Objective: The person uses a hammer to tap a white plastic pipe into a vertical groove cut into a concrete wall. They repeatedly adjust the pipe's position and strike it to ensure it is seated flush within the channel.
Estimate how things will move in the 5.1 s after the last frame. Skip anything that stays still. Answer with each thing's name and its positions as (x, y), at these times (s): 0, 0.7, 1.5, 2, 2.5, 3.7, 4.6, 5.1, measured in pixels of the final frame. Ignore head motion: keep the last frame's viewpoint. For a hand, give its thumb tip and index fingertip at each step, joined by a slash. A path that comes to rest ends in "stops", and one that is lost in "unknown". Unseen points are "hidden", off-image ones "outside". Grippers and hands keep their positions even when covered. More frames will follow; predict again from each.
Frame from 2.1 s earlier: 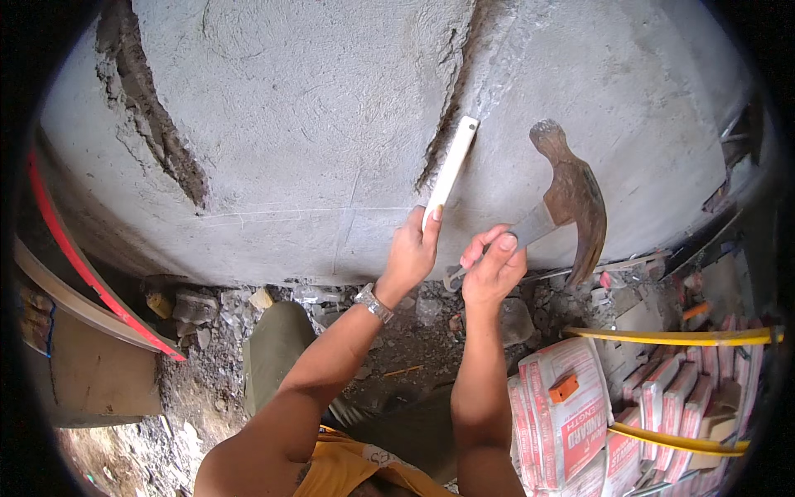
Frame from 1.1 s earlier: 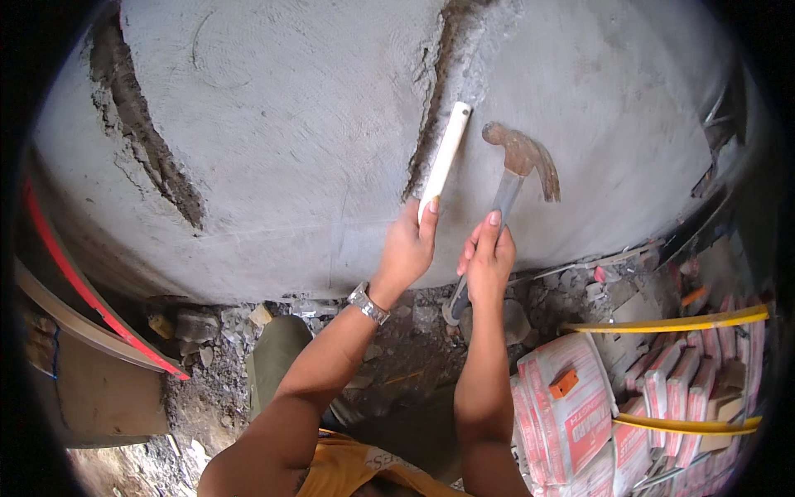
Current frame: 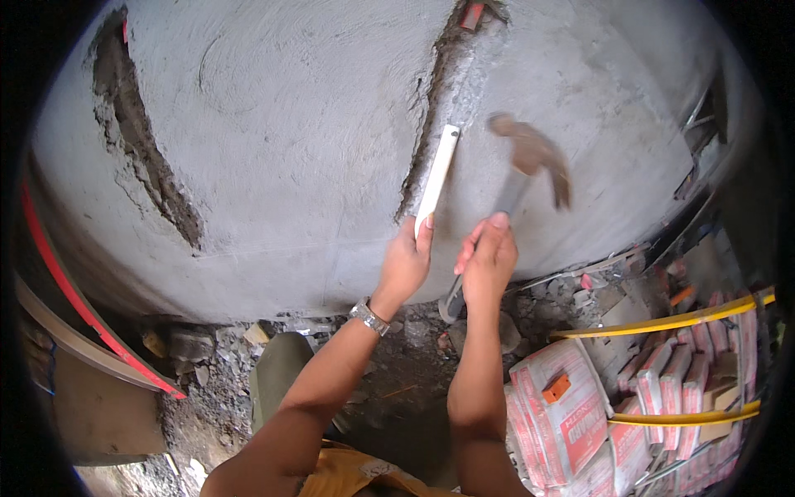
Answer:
claw hammer with grey handle: (509, 201) (525, 196) (569, 224) (484, 182) (533, 182) (489, 177) (528, 188) (581, 196)
white plastic pipe: (437, 176) (440, 176) (441, 168) (436, 169) (448, 168) (441, 160) (449, 178) (446, 161)
left hand: (429, 219)/(423, 231) (433, 216)/(426, 230) (433, 210)/(422, 225) (432, 213)/(424, 228) (442, 208)/(437, 228) (436, 202)/(431, 220) (444, 217)/(436, 237) (437, 199)/(425, 219)
right hand: (496, 214)/(468, 234) (502, 202)/(476, 222) (547, 232)/(503, 245) (485, 191)/(475, 221) (510, 188)/(483, 216) (497, 183)/(479, 212) (527, 200)/(494, 234) (579, 222)/(524, 243)

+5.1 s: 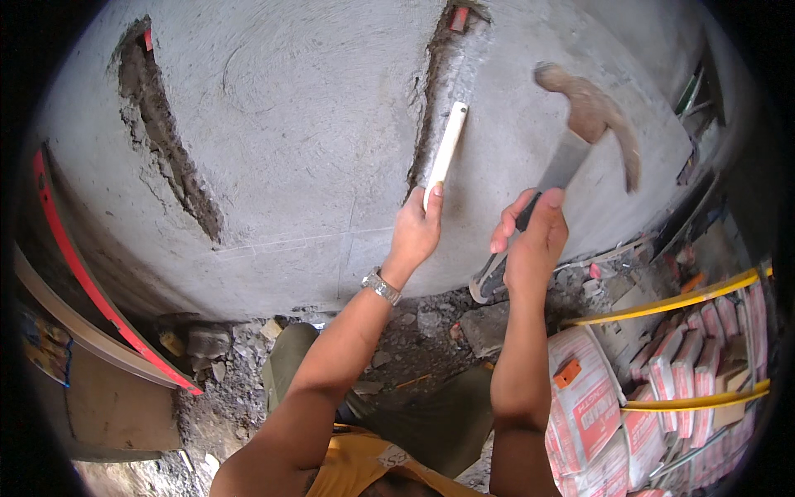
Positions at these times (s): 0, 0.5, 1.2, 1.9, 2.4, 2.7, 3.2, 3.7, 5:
claw hammer with grey handle: (563, 169) (480, 163) (485, 151) (550, 163) (498, 170) (491, 182) (585, 208) (479, 159) (519, 167)
left hand: (439, 187)/(430, 207) (431, 189)/(429, 210) (432, 186)/(429, 207) (436, 193)/(428, 214) (433, 195)/(429, 217) (440, 201)/(435, 223) (434, 182)/(430, 204) (440, 184)/(439, 203) (432, 183)/(432, 207)
right hand: (563, 191)/(517, 217) (479, 182)/(466, 208) (473, 168)/(467, 185) (545, 185)/(509, 218) (491, 187)/(473, 213) (490, 186)/(477, 218) (549, 206)/(506, 210) (484, 167)/(481, 190) (507, 181)/(479, 202)

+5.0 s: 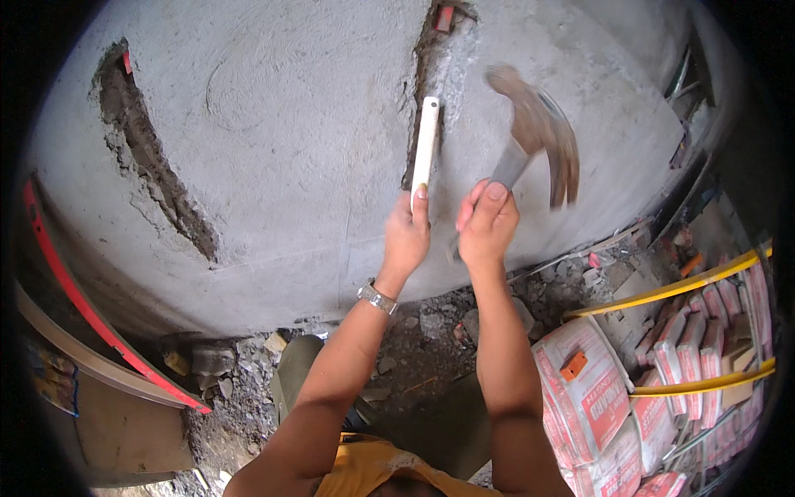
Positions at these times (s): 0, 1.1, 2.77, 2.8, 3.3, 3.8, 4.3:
claw hammer with grey handle: (509, 166) (493, 120) (472, 146) (473, 144) (513, 131) (539, 156) (590, 189)
white plastic pipe: (425, 149) (425, 136) (422, 137) (420, 136) (432, 135) (441, 143) (435, 142)
left hand: (421, 187)/(423, 211) (424, 173)/(427, 199) (425, 177)/(416, 195) (420, 177)/(413, 194) (433, 174)/(427, 194) (442, 183)/(440, 208) (429, 180)/(429, 200)
right hand: (498, 182)/(471, 204) (497, 122)/(481, 166) (486, 147)/(467, 188) (478, 142)/(463, 187) (506, 139)/(480, 170) (543, 165)/(519, 209) (569, 214)/(523, 193)

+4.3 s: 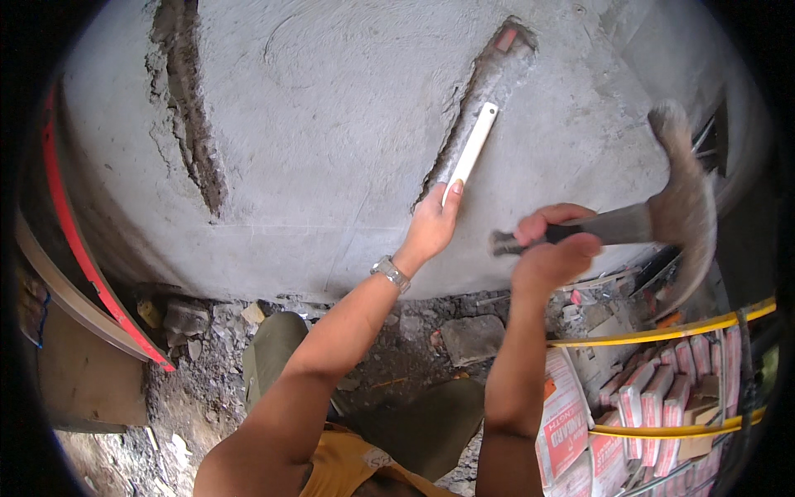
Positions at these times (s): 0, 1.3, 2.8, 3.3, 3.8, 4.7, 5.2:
claw hammer with grey handle: (611, 226) (545, 195) (557, 192) (493, 161) (526, 180) (469, 285) (475, 278)
white plastic pipe: (471, 152) (467, 162) (456, 155) (459, 152) (480, 180) (352, 353) (391, 204)
left hand: (458, 186)/(450, 205) (457, 197)/(449, 215) (445, 189)/(439, 211) (452, 183)/(450, 209) (455, 206)/(459, 236) (342, 364)/(330, 356) (359, 236)/(351, 239)
right hand: (593, 243)/(550, 217) (544, 201)/(517, 234) (546, 206)/(513, 222) (492, 159)/(484, 191) (526, 183)/(490, 215) (470, 270)/(462, 277) (471, 269)/(464, 274)

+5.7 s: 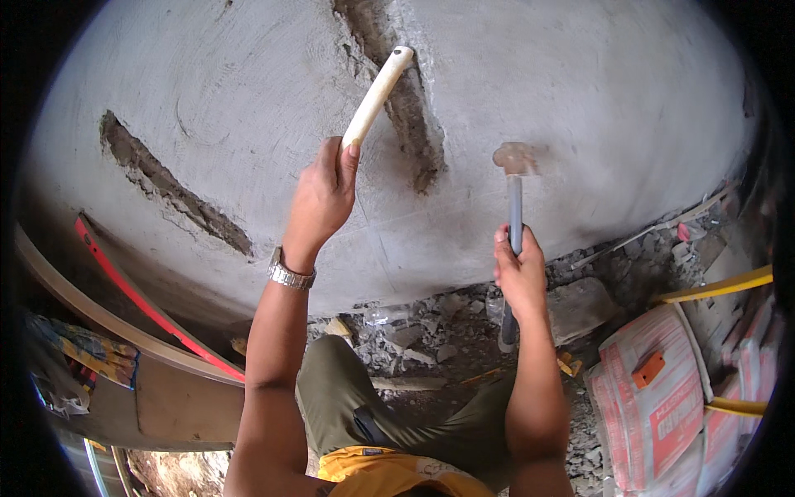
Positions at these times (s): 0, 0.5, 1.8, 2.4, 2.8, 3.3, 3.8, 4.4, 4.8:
claw hammer with grey handle: (515, 226) (444, 81) (455, 123) (484, 143) (462, 109) (449, 115) (491, 213) (490, 220) (494, 219)
white plastic pipe: (374, 99) (378, 99) (394, 128) (374, 117) (384, 120) (391, 118) (402, 215) (385, 177) (428, 246)
left hand: (357, 148)/(346, 151) (372, 152)/(355, 161) (390, 178)/(374, 185) (362, 171)/(355, 181) (376, 174)/(361, 177) (384, 174)/(368, 180) (386, 255)/(379, 255) (377, 229)/(383, 234) (415, 286)/(411, 285)
right hand: (500, 232)/(503, 231) (432, 98)/(457, 106) (442, 129)/(467, 137) (465, 155)/(483, 169) (430, 134)/(460, 143) (433, 121)/(456, 136) (472, 214)/(475, 233) (477, 217)/(476, 237) (478, 218)/(481, 236)

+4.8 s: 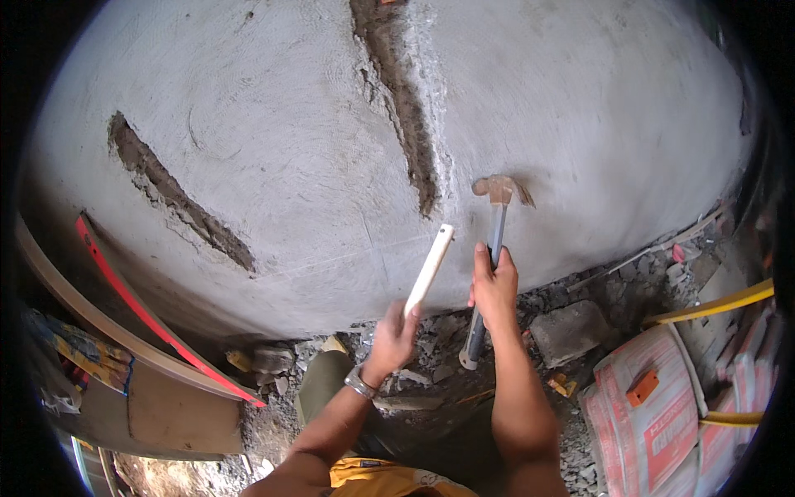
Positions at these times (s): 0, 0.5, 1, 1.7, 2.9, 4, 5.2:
claw hammer with grey handle: (494, 246) (493, 237) (441, 56) (448, 57) (442, 70) (455, 43) (461, 36)
white plastic pipe: (429, 271) (361, 68) (370, 67) (377, 73) (378, 81) (379, 81) (362, 80)
left hand: (415, 310)/(411, 308) (344, 119)/(334, 104) (356, 122)/(344, 108) (364, 119)/(353, 113) (358, 131)/(350, 119) (364, 129)/(357, 123) (341, 138)/(329, 112)
right hand: (479, 246)/(481, 263) (481, 238)/(484, 254) (424, 57)/(460, 66) (420, 57)/(455, 84) (419, 69)/(454, 93) (416, 44)/(454, 75) (393, 29)/(447, 48)

